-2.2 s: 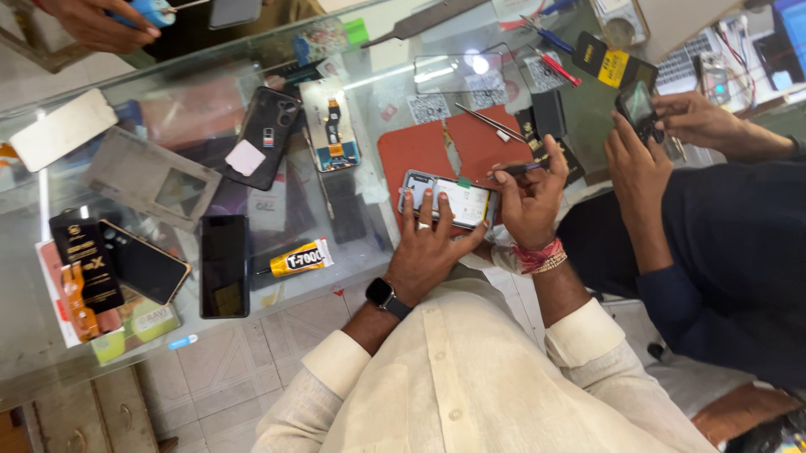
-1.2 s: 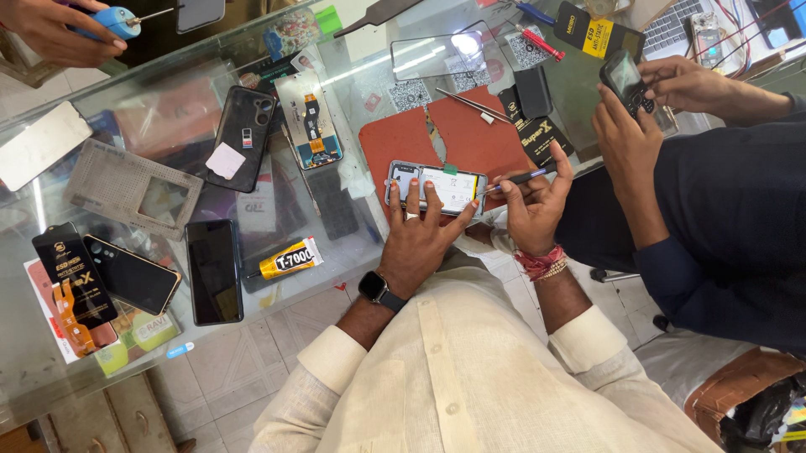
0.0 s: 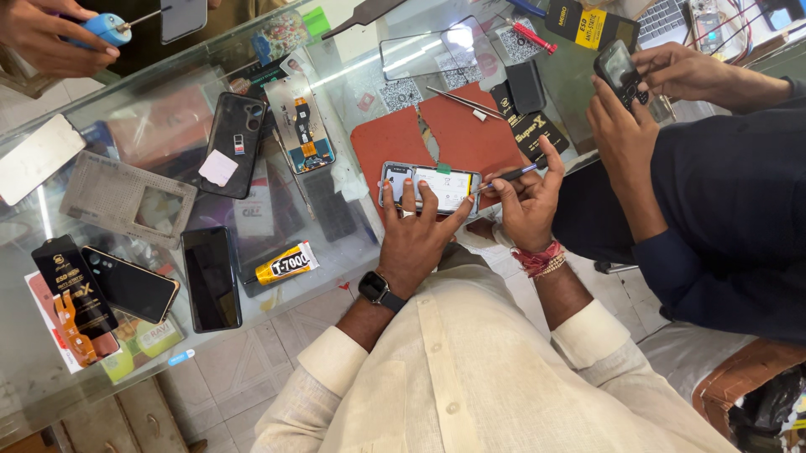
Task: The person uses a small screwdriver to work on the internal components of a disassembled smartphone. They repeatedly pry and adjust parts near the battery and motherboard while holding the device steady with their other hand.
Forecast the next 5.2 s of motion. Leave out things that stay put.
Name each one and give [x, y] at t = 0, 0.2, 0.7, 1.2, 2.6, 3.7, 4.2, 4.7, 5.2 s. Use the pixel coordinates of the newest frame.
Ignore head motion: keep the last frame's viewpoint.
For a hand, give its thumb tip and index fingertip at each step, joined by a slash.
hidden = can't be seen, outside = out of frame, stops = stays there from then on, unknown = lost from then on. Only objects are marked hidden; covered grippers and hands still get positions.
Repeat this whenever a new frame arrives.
small dark purple screwdriver: [513, 175] [515, 175] [515, 173] [514, 177] [492, 180] [494, 182] [495, 184] [492, 181] hidden
right hand: [498, 180]/[542, 140] [501, 179]/[545, 140] [502, 176]/[547, 137] [499, 181]/[542, 143] [478, 188]/[481, 162] [478, 189]/[478, 165] [480, 187]/[483, 157] [471, 193]/[484, 155] [482, 194]/[482, 167]

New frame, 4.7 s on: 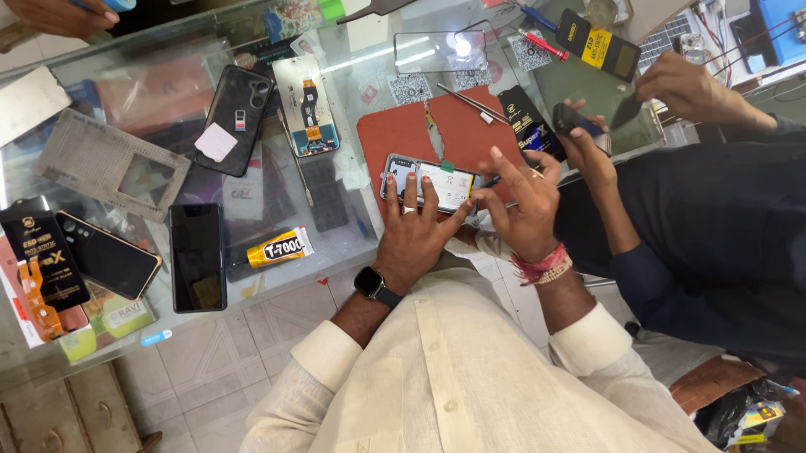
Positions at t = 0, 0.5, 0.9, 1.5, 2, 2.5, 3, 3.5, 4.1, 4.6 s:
small dark purple screwdriver: [499, 179] hidden hidden hidden [489, 175] [467, 135] [460, 132] [472, 134] [511, 189] [509, 192]
opened smartphone with exposed white battery: [432, 184] [426, 184] [419, 184] [428, 181] [423, 179] [422, 176] [418, 174] [418, 176] [425, 179] [425, 179]
left hand: [450, 222]/[473, 199] [438, 224]/[470, 199] [435, 217]/[460, 197] [438, 223]/[460, 202] [431, 216]/[448, 188] [434, 212]/[448, 186] [431, 211]/[445, 185] [435, 217]/[453, 195] [435, 218]/[452, 198] [435, 218]/[459, 201]
right hand: [475, 190]/[494, 152] [487, 191]/[491, 164] [483, 189]/[490, 160] [464, 206]/[481, 166] [473, 178]/[508, 147] [454, 140]/[481, 101] [447, 138]/[472, 99] [458, 139]/[493, 100] [493, 192]/[541, 159] [493, 195]/[536, 161]

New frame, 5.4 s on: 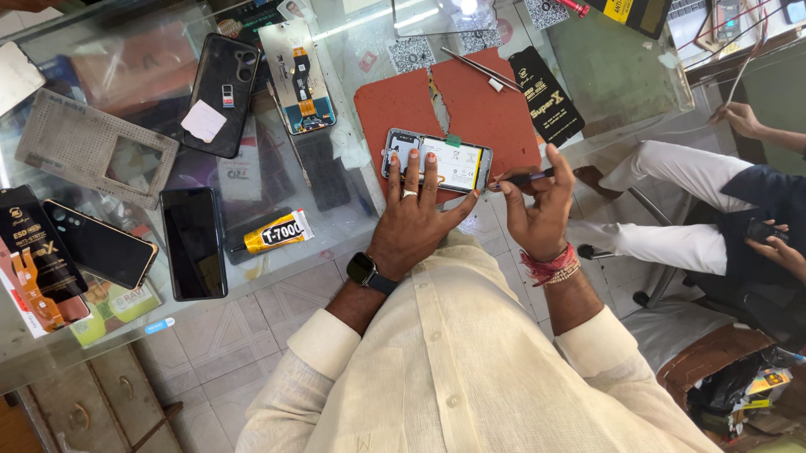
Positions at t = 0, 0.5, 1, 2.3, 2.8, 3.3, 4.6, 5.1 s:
small dark purple screwdriver: [523, 179] [507, 189] [503, 187] [505, 185] [506, 181] [504, 184] [502, 193] [508, 162]
left hand: [450, 206]/[479, 188] [449, 205]/[478, 189] [450, 206]/[476, 191] [450, 209]/[478, 192] [450, 208]/[478, 191] [449, 206]/[450, 183] stops
right hand: [504, 182]/[548, 147] [492, 190]/[505, 162] [487, 191]/[500, 162] [493, 186]/[501, 160] [491, 188]/[506, 155] [483, 187]/[501, 155] [483, 188]/[501, 170] [498, 169]/[531, 115]

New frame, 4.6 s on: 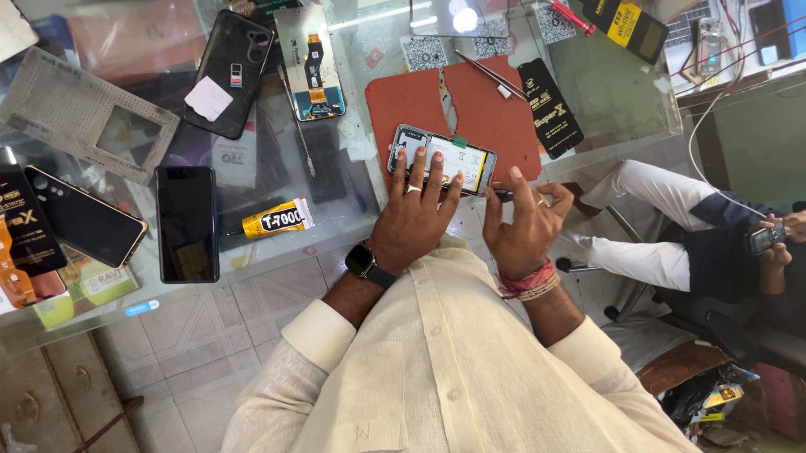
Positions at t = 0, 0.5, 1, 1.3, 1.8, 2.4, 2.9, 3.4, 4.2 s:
small dark purple screwdriver: [511, 194] [513, 166] [511, 147] [518, 145] stops
opened smartphone with exposed white battery: [441, 160] [442, 163] [454, 156] stops
left hand: [448, 203]/[457, 174] [450, 205]/[459, 177] [463, 193]/[478, 173] [463, 199]/[483, 172] [462, 200]/[484, 172] [463, 194]/[479, 172] stops
right hand: [491, 189]/[513, 171] [503, 172]/[539, 122] [501, 158]/[517, 109] [507, 158]/[520, 111] [508, 159]/[518, 113] [510, 161]/[524, 120] [505, 160]/[525, 130] stops

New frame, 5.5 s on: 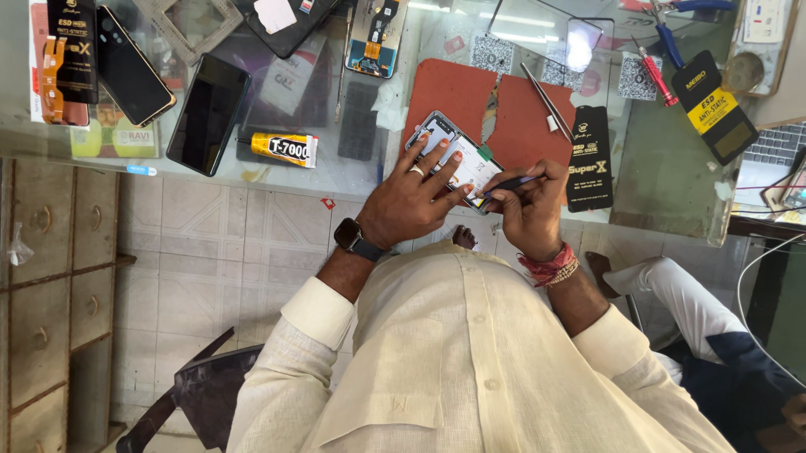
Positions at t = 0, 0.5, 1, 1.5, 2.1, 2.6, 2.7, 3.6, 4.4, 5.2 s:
small dark purple screwdriver: [511, 184] [516, 185] [519, 182] [514, 180] [513, 183] [509, 176] [510, 176] [479, 227] [488, 204] [518, 175]
left hand: [449, 201]/[468, 188] [451, 203]/[469, 189] [450, 199]/[467, 187] [450, 199]/[467, 187] [450, 200]/[467, 186] [454, 200]/[467, 185] [452, 200]/[467, 185] [444, 212]/[465, 168] [439, 215]/[460, 161] [412, 178]/[431, 118]
right hand: [500, 187]/[528, 174] [504, 188]/[532, 170] [505, 187]/[534, 167] [504, 184]/[531, 166] [503, 188]/[529, 168] [499, 180]/[524, 164] [499, 179]/[524, 165] [471, 210]/[469, 192] [490, 196]/[490, 194] [511, 173]/[503, 172]

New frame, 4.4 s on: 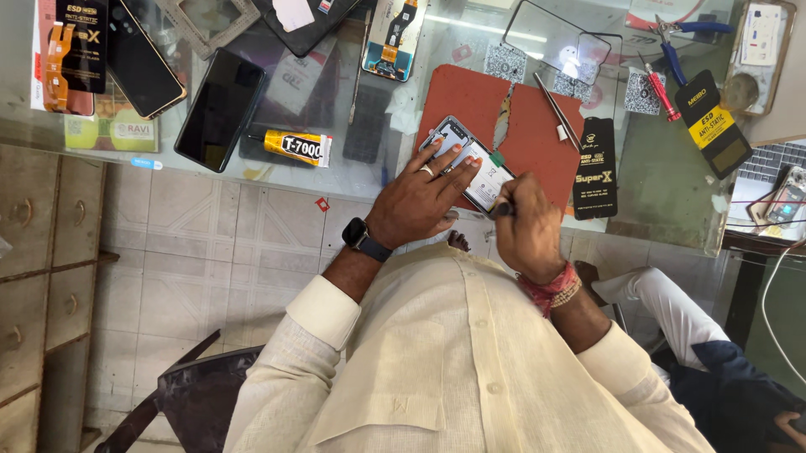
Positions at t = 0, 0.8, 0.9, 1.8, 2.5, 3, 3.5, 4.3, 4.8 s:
small dark purple screwdriver: [504, 209] [534, 181] [515, 174] [487, 161] [489, 159] stops
left hand: [452, 219]/[477, 165] [429, 180]/[454, 122] [435, 173]/[456, 121] [452, 172]/[464, 127] stops
right hand: [506, 201]/[506, 199] [528, 179]/[519, 178] [500, 180]/[505, 169] [469, 169]/[471, 165] stops

